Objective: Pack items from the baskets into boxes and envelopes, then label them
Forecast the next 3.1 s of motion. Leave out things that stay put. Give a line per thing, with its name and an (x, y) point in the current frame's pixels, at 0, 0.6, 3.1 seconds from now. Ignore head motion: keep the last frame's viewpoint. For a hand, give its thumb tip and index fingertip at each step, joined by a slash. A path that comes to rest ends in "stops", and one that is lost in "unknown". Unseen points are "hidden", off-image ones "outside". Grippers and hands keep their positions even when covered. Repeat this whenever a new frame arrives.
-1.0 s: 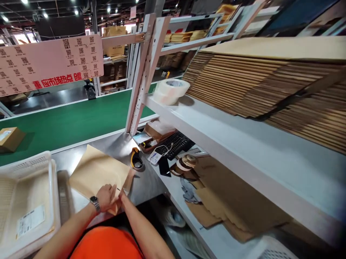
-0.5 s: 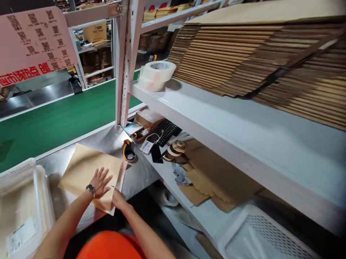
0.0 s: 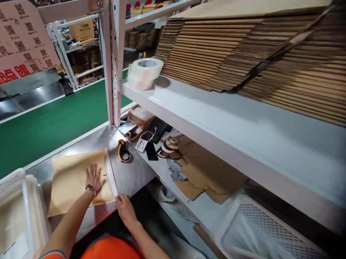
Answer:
left hand: (105, 178)/(100, 167) (108, 184)/(100, 166) (103, 191)/(101, 166)
right hand: (118, 203)/(114, 201) (118, 198)/(116, 203) (110, 186)/(105, 183)

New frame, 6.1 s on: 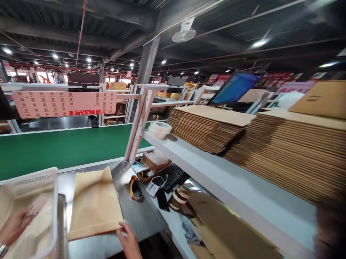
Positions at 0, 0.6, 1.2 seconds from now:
tan padded envelope: (96, 204) (101, 199) (101, 199)
white shipping label: hidden (124, 237) (129, 231)
right hand: (116, 228)/(116, 222) (126, 244)/(128, 257) (143, 251)/(136, 254)

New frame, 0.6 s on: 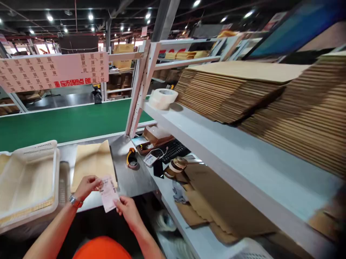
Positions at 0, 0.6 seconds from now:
white shipping label: (109, 194) (115, 190)
left hand: (105, 185)/(101, 190) (119, 198)/(116, 200)
right hand: (112, 199)/(114, 207) (125, 204)/(121, 206)

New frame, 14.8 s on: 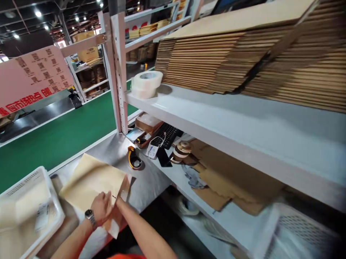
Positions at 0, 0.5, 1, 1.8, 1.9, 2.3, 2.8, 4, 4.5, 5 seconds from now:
tan padded envelope: (96, 189) (93, 189) (93, 189) (91, 184) (90, 185) (90, 185) (91, 185) (91, 187) (87, 187) (101, 188)
white adhesive backing strip: hidden (123, 205) (122, 205) (121, 191) (120, 191) (120, 191) (121, 191) (134, 199) (217, 240) outside
left hand: (109, 204)/(111, 191) (113, 200)/(113, 186) (116, 206)/(117, 186) (112, 205)/(111, 175) (113, 206)/(111, 176) (112, 207)/(111, 176) stops

